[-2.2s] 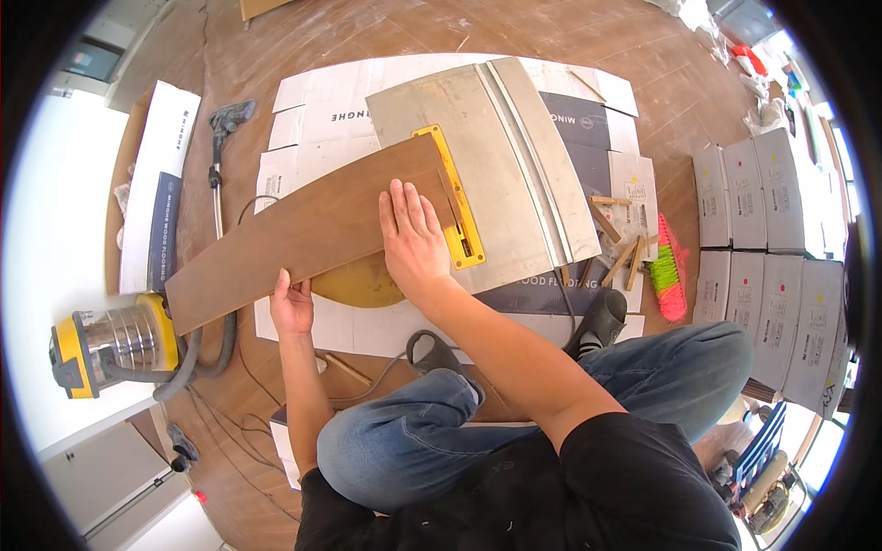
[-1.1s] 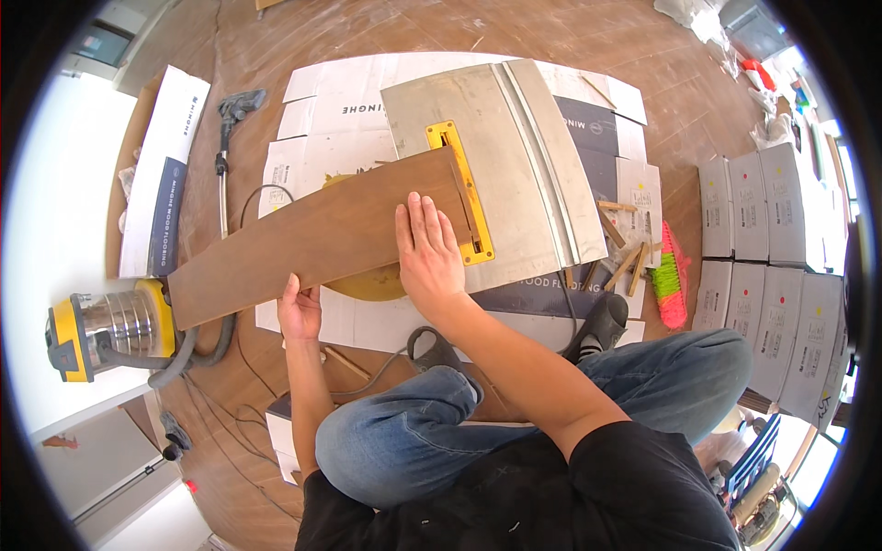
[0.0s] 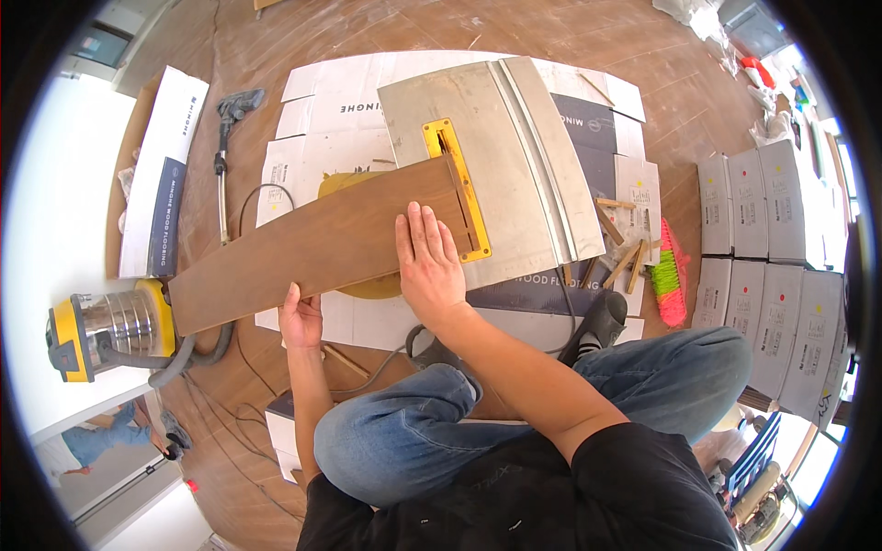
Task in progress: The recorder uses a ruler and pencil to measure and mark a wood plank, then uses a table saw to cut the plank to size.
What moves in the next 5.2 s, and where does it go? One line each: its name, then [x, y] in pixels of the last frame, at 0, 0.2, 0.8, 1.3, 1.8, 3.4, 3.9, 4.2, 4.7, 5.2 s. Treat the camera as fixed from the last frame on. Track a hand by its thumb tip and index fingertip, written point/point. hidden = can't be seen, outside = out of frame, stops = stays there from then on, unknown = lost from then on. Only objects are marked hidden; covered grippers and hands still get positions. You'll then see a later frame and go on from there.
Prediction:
long brown wood plank: [324, 244] [324, 246] [325, 247] [325, 246] [325, 246] [294, 288] [263, 335] [237, 332] [295, 123] [383, 164]
short brown wood plank: hidden hidden hidden hidden hidden hidden [326, 485] [326, 485] [326, 485] [350, 475]
left hand: [292, 286]/[291, 271] [294, 287]/[290, 272] [292, 289]/[292, 274] [294, 289]/[291, 275] [293, 288]/[290, 273] [267, 338]/[264, 317] [246, 379]/[230, 355] [252, 373]/[231, 347] [267, 413]/[234, 361] [357, 481]/[364, 482]

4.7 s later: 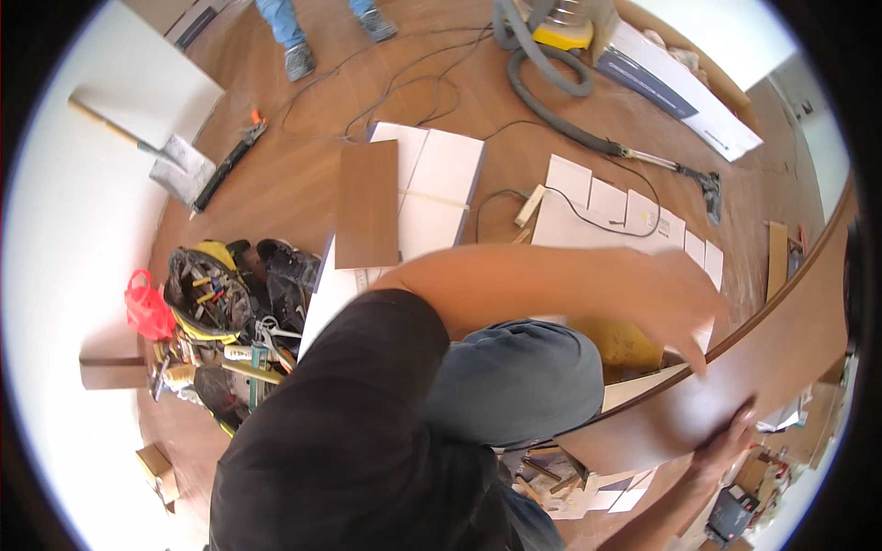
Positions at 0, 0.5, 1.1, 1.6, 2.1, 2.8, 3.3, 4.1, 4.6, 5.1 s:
long brown wood plank: [744, 379] [722, 430] [753, 355] [811, 254] [805, 334] [729, 467] [716, 476] [726, 443] [696, 526] [710, 503]
short brown wood plank: [367, 204] [370, 204] [409, 136] [662, 423] [636, 456] [675, 507] [673, 516] [680, 484] outside [652, 527]
metal try square ruler: hidden [352, 292] [352, 292] [352, 292] [352, 292] [352, 292] [343, 204] [288, 254] [326, 215] [352, 315]
red pencil: hidden [360, 337] [360, 337] [360, 337] [360, 337] [360, 337] [344, 299] [332, 216] hidden hidden
left hand: [690, 355]/[696, 305] [358, 209]/[346, 210] [355, 138]/[380, 125] [605, 340]/[634, 339] [630, 446]/[635, 430] [367, 266]/[341, 255] [351, 227]/[338, 221] [304, 269]/[300, 274] [335, 233]/[330, 239] [339, 330]/[334, 315]
right hand: [752, 412]/[752, 389] [694, 479]/[698, 472] [719, 439]/[720, 419] [737, 374]/[753, 354] [681, 493]/[698, 465] [700, 550]/[717, 525] outside/[716, 536] [705, 526]/[722, 520] outside outside

